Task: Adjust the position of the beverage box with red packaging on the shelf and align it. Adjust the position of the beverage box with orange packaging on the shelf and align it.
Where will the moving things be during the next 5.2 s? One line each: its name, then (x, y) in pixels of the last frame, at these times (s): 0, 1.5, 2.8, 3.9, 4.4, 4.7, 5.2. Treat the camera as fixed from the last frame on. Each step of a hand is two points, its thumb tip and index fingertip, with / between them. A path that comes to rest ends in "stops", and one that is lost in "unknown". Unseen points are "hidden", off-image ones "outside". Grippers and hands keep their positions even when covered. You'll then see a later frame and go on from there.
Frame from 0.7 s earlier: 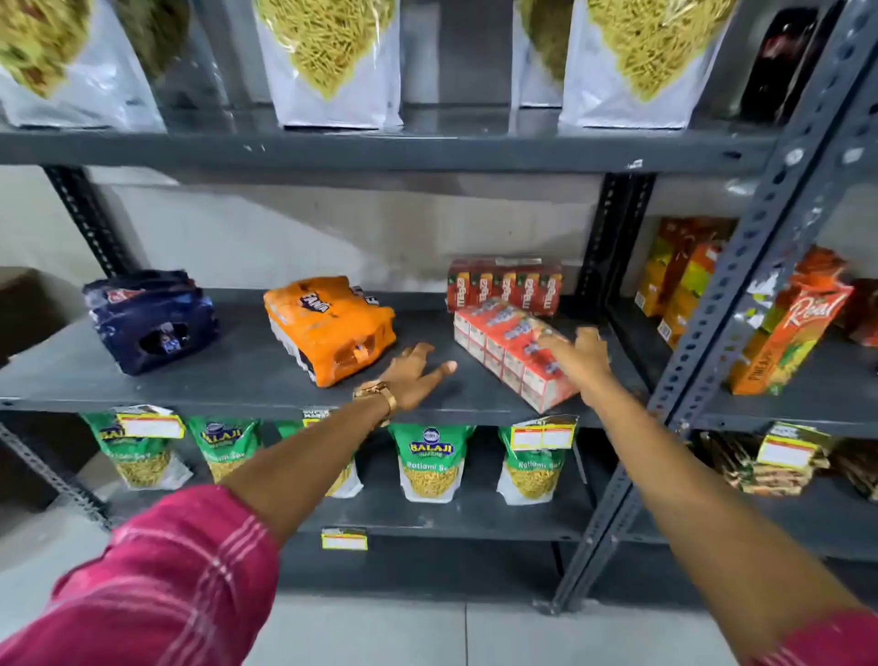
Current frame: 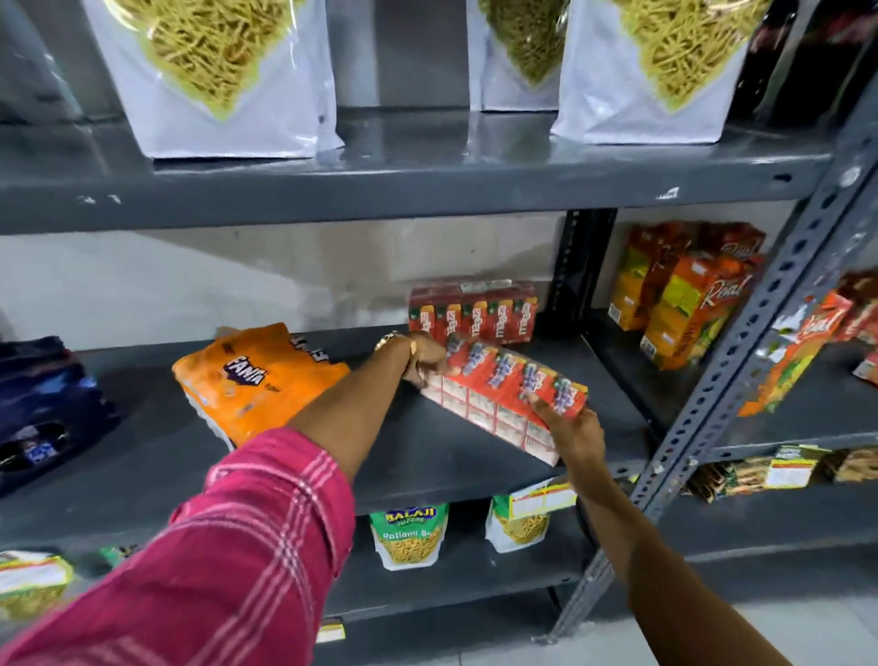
red Maaza juice carton pack: (503, 394) (480, 386) (495, 427) (543, 425) stops
left hand: (437, 372)/(446, 370) (471, 399)/(403, 362) (454, 475)/(433, 436) (373, 453)/(358, 389) (252, 329)/(233, 346) (200, 332)/(209, 341) (223, 379)/(196, 357)
right hand: (529, 388)/(545, 401) (533, 392)/(570, 355) (595, 465)/(598, 428) (487, 509)/(502, 498) (272, 373)/(330, 407) (230, 406)/(296, 383) (313, 343)/(295, 362)

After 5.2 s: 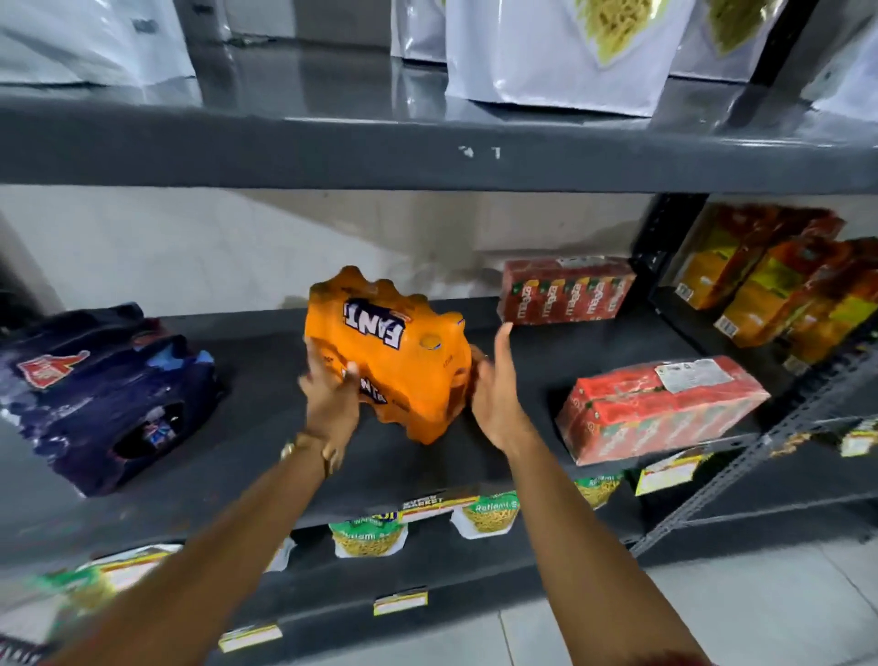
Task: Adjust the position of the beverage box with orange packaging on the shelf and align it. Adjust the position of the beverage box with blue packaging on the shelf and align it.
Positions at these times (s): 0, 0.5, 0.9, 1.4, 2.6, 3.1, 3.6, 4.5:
orange Fanta bottle pack: (390, 352) (383, 378) (383, 379) (411, 412) stops
blue Thums Up bottle pack: (107, 395) (107, 395) (107, 395) (107, 395) (177, 382) (180, 381) (189, 359) (216, 378)
left hand: (360, 361)/(317, 336) (328, 416)/(318, 390) (357, 449)/(304, 402) (358, 511)/(325, 459) (77, 331)/(23, 326) outside (118, 459)/(42, 391) outside
right hand: (481, 325)/(435, 344) (385, 427)/(394, 420) (431, 426)/(452, 392) (482, 489)/(488, 436) (89, 411)/(131, 449) (36, 437)/(145, 389) (161, 350)/(113, 362) (146, 479)/(192, 447)

